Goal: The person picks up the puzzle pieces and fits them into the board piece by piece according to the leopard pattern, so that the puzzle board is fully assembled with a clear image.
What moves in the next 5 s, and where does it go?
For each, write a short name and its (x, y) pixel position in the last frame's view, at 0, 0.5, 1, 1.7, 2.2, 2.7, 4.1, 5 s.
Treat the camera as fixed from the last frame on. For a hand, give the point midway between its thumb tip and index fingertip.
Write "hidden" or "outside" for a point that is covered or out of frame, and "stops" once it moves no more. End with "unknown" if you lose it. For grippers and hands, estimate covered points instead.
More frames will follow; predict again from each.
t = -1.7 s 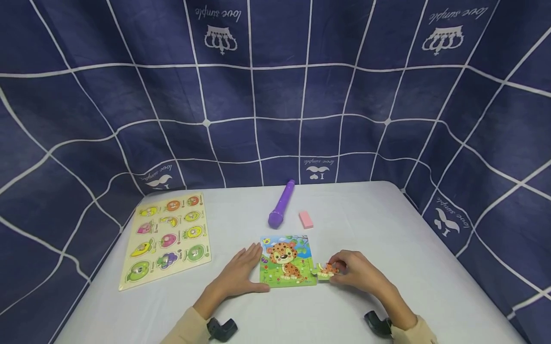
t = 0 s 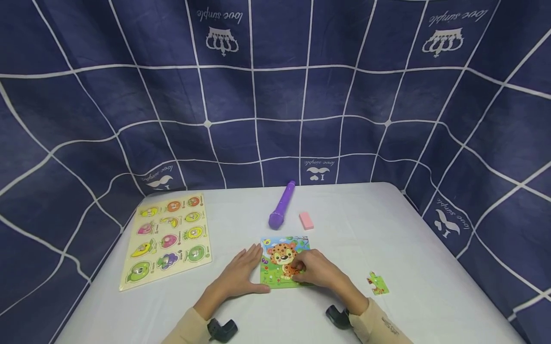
green corner jigsaw piece: (378, 284) (378, 284) (378, 284) hidden hidden (378, 282) (377, 271) (334, 266)
right hand: (289, 279) (289, 280) (291, 277) (321, 280) (357, 285) (377, 290) (377, 277) (333, 271)

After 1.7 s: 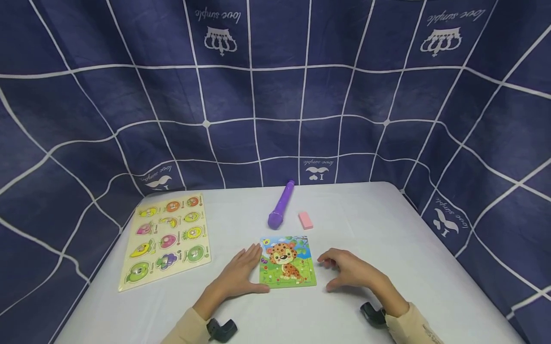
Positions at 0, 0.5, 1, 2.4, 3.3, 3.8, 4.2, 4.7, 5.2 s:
green corner jigsaw piece: hidden hidden (377, 281) (376, 270) (333, 266) (306, 270) (305, 274) stops
right hand: (320, 280) (356, 285) (376, 289) (376, 276) (332, 270) (304, 275) (301, 275) stops

